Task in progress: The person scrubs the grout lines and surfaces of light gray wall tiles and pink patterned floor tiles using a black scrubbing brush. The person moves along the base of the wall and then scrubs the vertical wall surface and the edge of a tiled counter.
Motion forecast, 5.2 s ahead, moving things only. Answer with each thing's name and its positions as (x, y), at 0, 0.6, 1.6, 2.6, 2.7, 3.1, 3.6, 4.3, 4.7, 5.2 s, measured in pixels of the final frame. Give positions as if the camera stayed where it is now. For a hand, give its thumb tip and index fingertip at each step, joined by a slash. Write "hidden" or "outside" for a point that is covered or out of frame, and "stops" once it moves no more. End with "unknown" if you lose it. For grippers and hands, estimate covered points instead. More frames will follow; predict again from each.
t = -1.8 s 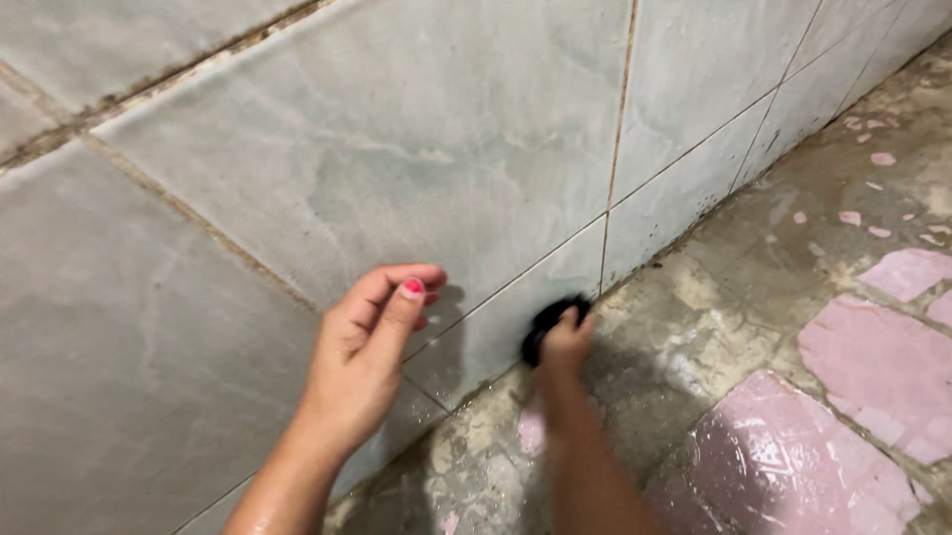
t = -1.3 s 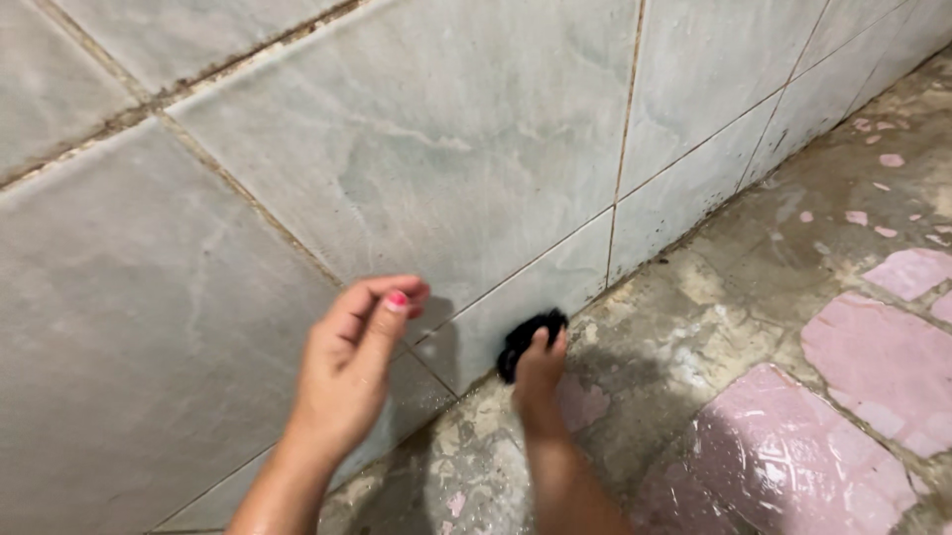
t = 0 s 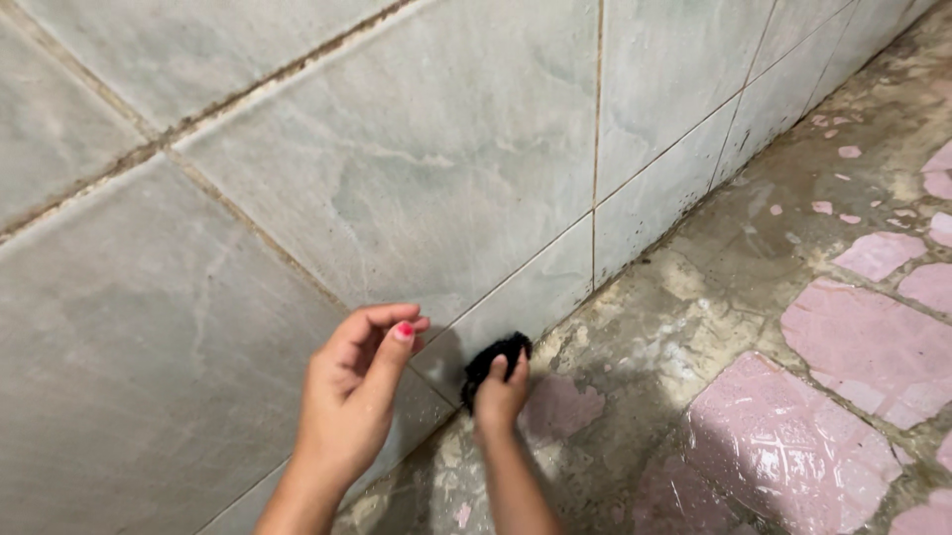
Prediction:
black scrubbing brush: (494, 366) (438, 356) (524, 330) (579, 310) (556, 315) (566, 292) (587, 287) (520, 251) (541, 218) (462, 279)
left hand: (403, 331)/(415, 314) (391, 324)/(395, 303) (431, 311)/(435, 290) (408, 302)/(416, 282) (394, 304)/(403, 285) (372, 328)/(384, 307) (347, 346)/(366, 328) (382, 311)/(400, 297) (388, 294)/(401, 276) (392, 272)/(405, 255)
right hand: (502, 348)/(521, 336) (422, 372)/(458, 344) (526, 322)/(547, 311) (583, 298)/(597, 296) (561, 311)/(581, 304) (560, 289)/(590, 273) (591, 275)/(613, 264) (503, 277)/(533, 247) (524, 236)/(558, 204) (452, 306)/(482, 267)

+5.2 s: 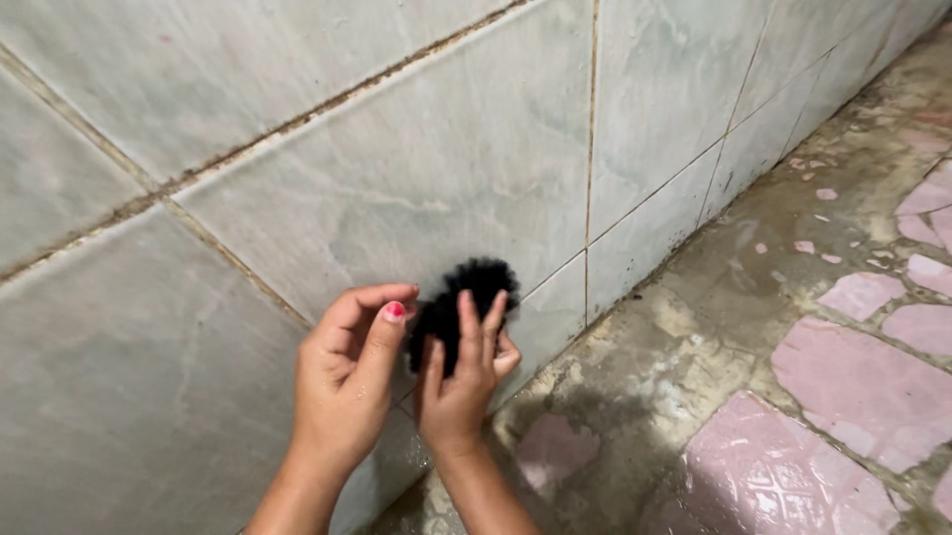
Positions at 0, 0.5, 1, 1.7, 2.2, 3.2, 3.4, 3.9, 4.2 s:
black scrubbing brush: (463, 314) (520, 236) (537, 198) (572, 329) (567, 313) (453, 440) outside outside (418, 471)
left hand: (395, 312)/(409, 294) (412, 317)/(424, 299) (441, 300)/(451, 285) (395, 288)/(409, 276) (336, 370)/(351, 352) outside outside outside outside
right hand: (452, 341)/(483, 303) (508, 264)/(536, 226) (508, 229)/(533, 181) (593, 311)/(614, 302) (560, 319)/(588, 306) (421, 437)/(435, 426) outside (356, 511)/(338, 520) (401, 451)/(405, 447)

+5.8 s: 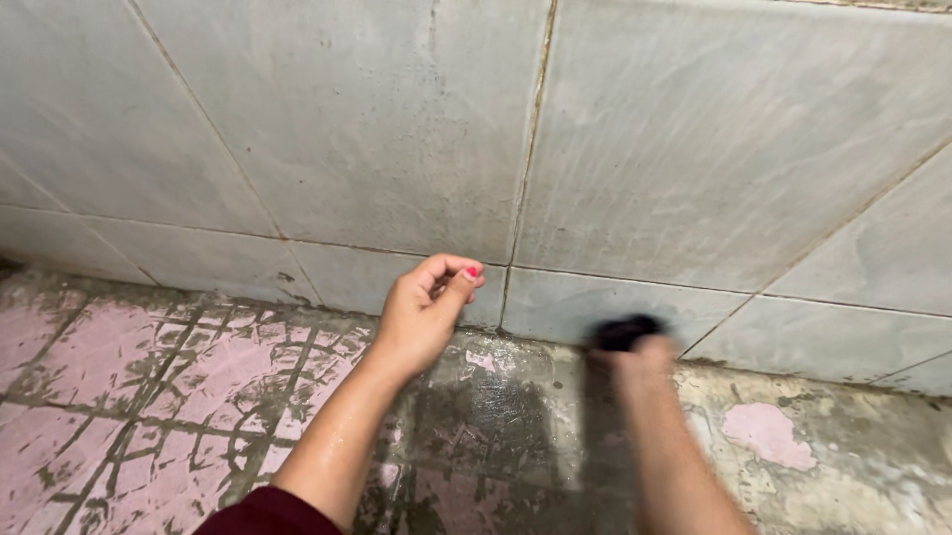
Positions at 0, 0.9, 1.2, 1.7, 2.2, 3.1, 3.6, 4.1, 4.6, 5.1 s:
black scrubbing brush: (629, 334) (556, 305) (742, 299) (556, 267) (609, 274) (470, 295) (428, 293) (405, 301) (379, 297) (325, 280)
left hand: (470, 273)/(478, 270) (438, 260)/(449, 258) (390, 256)/(402, 254) (391, 270)/(405, 269) (377, 270)/(391, 267) (306, 290)/(317, 287) (263, 264)/(276, 266) (260, 275)/(271, 275) (246, 293)/(260, 296) (186, 295)/(203, 293)
right hand: (647, 323)/(643, 319) (538, 318)/(578, 291) (690, 308)/(752, 289) (545, 298)/(516, 285) (611, 312)/(562, 298) (487, 318)/(448, 309) (448, 321)/(413, 318) (425, 328)/(390, 320) (402, 327)/(368, 320) (350, 306)/(314, 306)

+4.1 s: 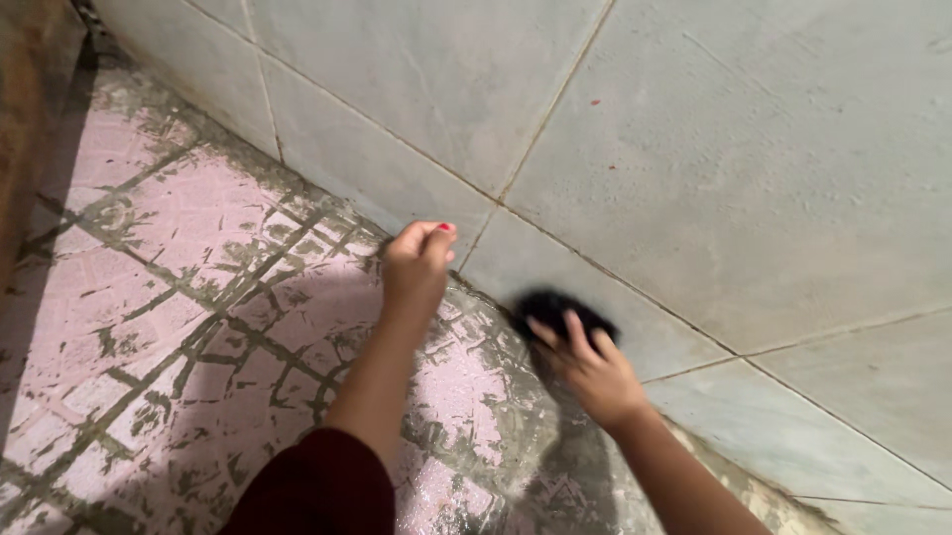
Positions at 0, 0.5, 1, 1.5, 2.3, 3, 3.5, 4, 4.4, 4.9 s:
black scrubbing brush: (565, 321) (535, 302) (493, 258) (444, 210) (389, 330) (728, 503) outside outside outside outside
left hand: (445, 230)/(451, 232) (416, 241)/(424, 248) (354, 215)/(368, 218) (315, 205)/(329, 208) (360, 246)/(370, 251) (533, 367)/(533, 369) (619, 450)/(618, 445) (679, 433)/(671, 425) (670, 425)/(658, 422) outside/(750, 529)
right hand: (576, 361)/(540, 334) (548, 346)/(512, 320) (509, 301)/(467, 281) (459, 262)/(425, 240) (399, 370)/(391, 332) (683, 489)/(702, 460) outside outside outside outside

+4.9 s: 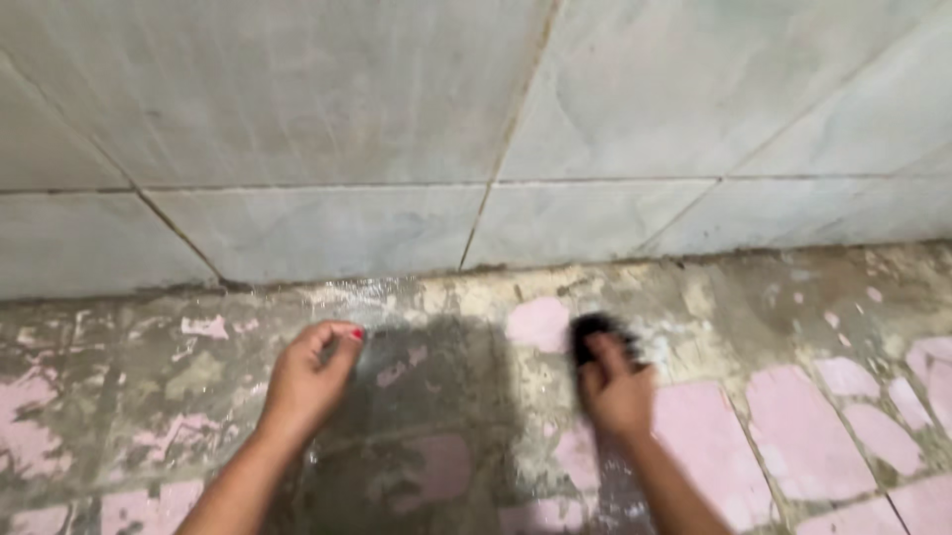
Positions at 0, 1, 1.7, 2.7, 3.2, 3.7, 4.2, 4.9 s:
black scrubbing brush: (604, 349) (661, 463) (610, 482) (539, 439) (449, 363) (558, 295) (662, 351) (586, 373)
left hand: (353, 336)/(356, 334) (487, 332)/(486, 331) (471, 336)/(470, 336) (467, 348)/(466, 347) (446, 297)/(451, 296) (469, 297)/(470, 298) (516, 320)/(519, 331) (606, 304)/(606, 319)
right hand: (587, 364)/(589, 337) (624, 463)/(632, 432) (610, 515)/(601, 466) (531, 471)/(530, 442) (431, 378)/(429, 351) (546, 318)/(553, 298) (632, 356)/(640, 343) (593, 390)/(592, 370)

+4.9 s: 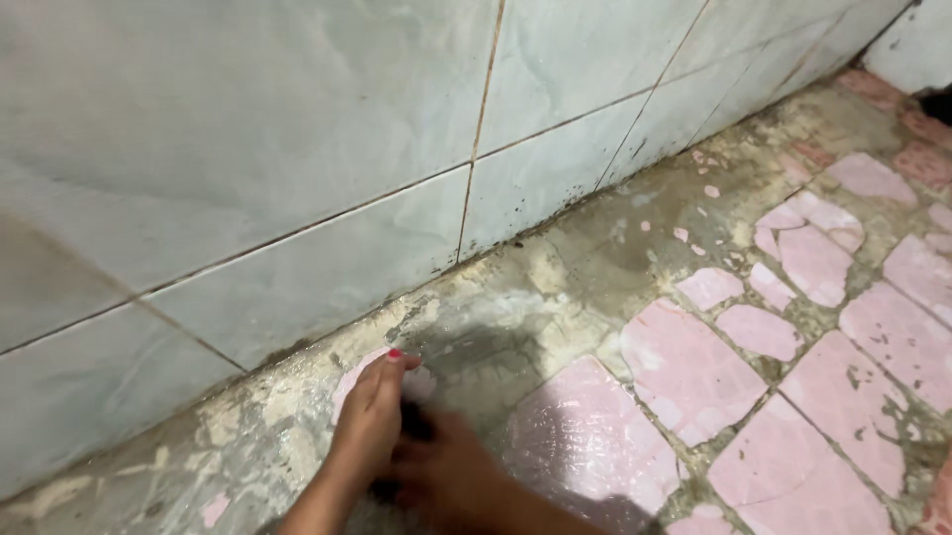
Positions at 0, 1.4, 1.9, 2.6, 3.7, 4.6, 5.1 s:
black scrubbing brush: (406, 438) (538, 238) (439, 294) (570, 252) (337, 302) (420, 252) (413, 157)
left hand: (388, 355)/(412, 361) (433, 260)/(441, 281) (384, 297)/(403, 315) (351, 300)/(367, 313) (67, 173)/(150, 188) (117, 176)/(211, 196) (130, 187)/(211, 202)
right hand: (423, 454)/(410, 433) (540, 252)/(532, 250) (504, 245)/(490, 248) (535, 266)/(561, 232) (326, 292)/(374, 293) (404, 238)/(454, 235) (364, 190)/(427, 166)

